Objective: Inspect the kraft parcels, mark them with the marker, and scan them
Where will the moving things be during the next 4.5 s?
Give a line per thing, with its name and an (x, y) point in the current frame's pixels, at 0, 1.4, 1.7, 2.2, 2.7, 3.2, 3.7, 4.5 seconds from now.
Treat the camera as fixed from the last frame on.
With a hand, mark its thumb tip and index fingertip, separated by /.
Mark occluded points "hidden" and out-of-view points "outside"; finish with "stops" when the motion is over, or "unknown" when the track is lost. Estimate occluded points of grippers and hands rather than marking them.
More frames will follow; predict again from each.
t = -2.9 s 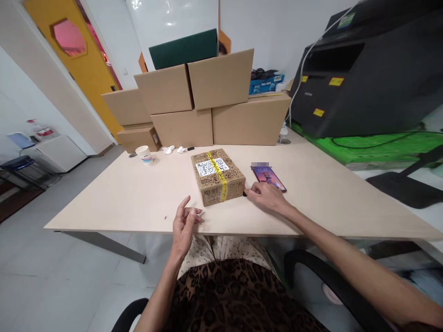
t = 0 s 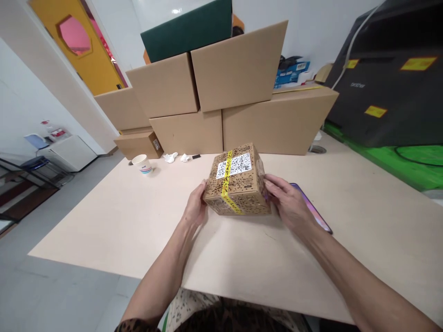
speckled kraft parcel with yellow tape: (237, 181) (241, 173) (235, 179) (244, 188) (227, 185) (243, 170) (239, 177) (232, 184)
left hand: (208, 179)/(215, 181) (219, 188)/(220, 180) (200, 184)/(210, 170) (192, 187)/(202, 166) (203, 179)/(213, 172) (217, 199)/(215, 170) (205, 184)/(219, 172) (200, 176)/(216, 175)
right hand: (262, 182)/(262, 176) (267, 185)/(254, 175) (266, 191)/(256, 178) (274, 189)/(260, 176) (265, 189)/(253, 178) (289, 181)/(270, 168) (283, 181)/(263, 172) (265, 196)/(256, 182)

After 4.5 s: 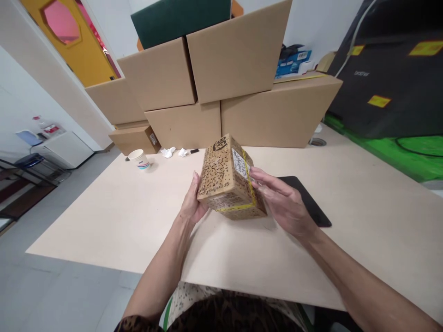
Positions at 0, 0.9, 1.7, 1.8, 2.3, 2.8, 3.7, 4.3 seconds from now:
speckled kraft parcel with yellow tape: (230, 178) (240, 173) (236, 175) (235, 174) (233, 180) (236, 179) (231, 178) (232, 171)
left hand: (198, 170)/(215, 170) (217, 182)/(212, 174) (209, 173)/(215, 179) (205, 172)/(211, 173) (198, 170)/(209, 170) (208, 175)/(210, 174) (212, 178)/(213, 168) (191, 171)/(198, 167)
right hand: (264, 189)/(256, 175) (270, 177)/(257, 168) (269, 174)/(262, 173) (270, 172)/(260, 172) (261, 178)/(258, 175) (264, 176)/(260, 172) (261, 177)/(255, 173) (278, 174)/(269, 165)

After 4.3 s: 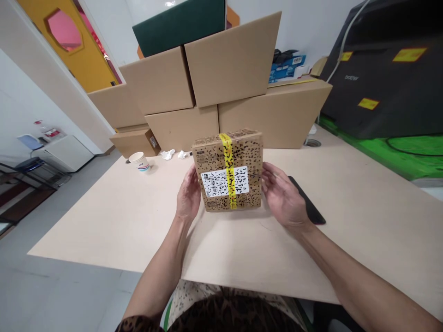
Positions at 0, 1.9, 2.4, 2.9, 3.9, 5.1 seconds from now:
speckled kraft parcel with yellow tape: (229, 172) hidden (249, 189) (240, 190) (218, 180) (222, 190)
black marker: hidden hidden hidden hidden (272, 193) (300, 160)

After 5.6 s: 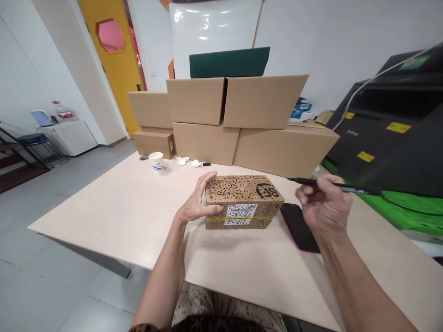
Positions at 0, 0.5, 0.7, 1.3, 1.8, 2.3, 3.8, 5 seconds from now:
black marker: (328, 185) (281, 170) (271, 170) (275, 172) (280, 172) (275, 172) (269, 172) (283, 181)
right hand: (315, 179)/(320, 184) (256, 171)/(260, 178) (248, 173)/(255, 182) (251, 173)/(256, 184) (255, 174)/(262, 185) (252, 177)/(261, 188) (248, 172)/(253, 183) (255, 181)/(260, 191)

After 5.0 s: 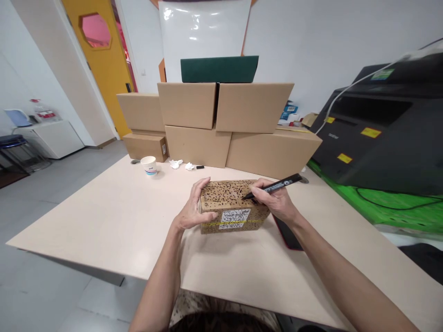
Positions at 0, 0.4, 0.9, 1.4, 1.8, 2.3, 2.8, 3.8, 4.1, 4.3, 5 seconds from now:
black marker: (273, 187) (272, 186) (272, 188) (274, 188) (284, 187) (303, 183) (268, 228) (264, 233) stops
smartphone with red edges: (289, 234) (289, 234) (289, 234) (289, 234) (289, 234) (289, 234) (289, 234) (298, 234) (314, 239) (344, 247) (288, 229)
left hand: (217, 218)/(211, 179) (217, 217)/(210, 179) (217, 217)/(210, 179) (217, 217)/(210, 178) (217, 217)/(211, 179) (217, 216)/(210, 178) (218, 212)/(204, 175) (202, 202)/(184, 181) (243, 253)/(239, 227) (285, 264)/(272, 229) (256, 238)/(238, 208)
right hand: (248, 187)/(252, 196) (249, 187)/(252, 196) (248, 190)/(252, 198) (251, 192)/(255, 199) (260, 189)/(263, 198) (280, 174)/(278, 180) (270, 224)/(255, 219) (282, 224)/(290, 215) unknown

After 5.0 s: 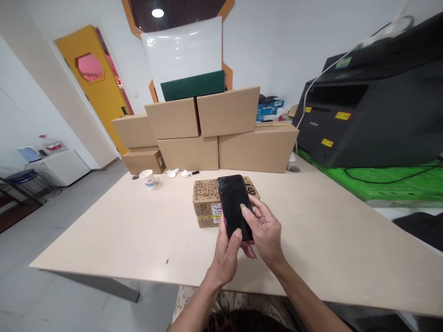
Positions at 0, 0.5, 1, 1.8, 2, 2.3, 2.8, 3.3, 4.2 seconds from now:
black marker: (257, 226) (257, 226) (257, 226) (257, 226) (257, 226) (257, 226) (257, 226) (263, 213) hidden
smartphone with red edges: (235, 208) (228, 206) (243, 209) (293, 208) (290, 207) (287, 206) (286, 207) (292, 210) (292, 210)
left hand: (240, 228)/(228, 205) (233, 225)/(228, 206) (246, 230)/(239, 206) (244, 250)/(234, 222) (240, 249)/(231, 221) (235, 249)/(225, 222) (217, 248)/(209, 224) (195, 236)/(187, 220) (204, 215)/(184, 199)
right hand: (243, 207)/(243, 195) (236, 207)/(238, 194) (249, 215)/(255, 198) (296, 204)/(302, 205) unknown

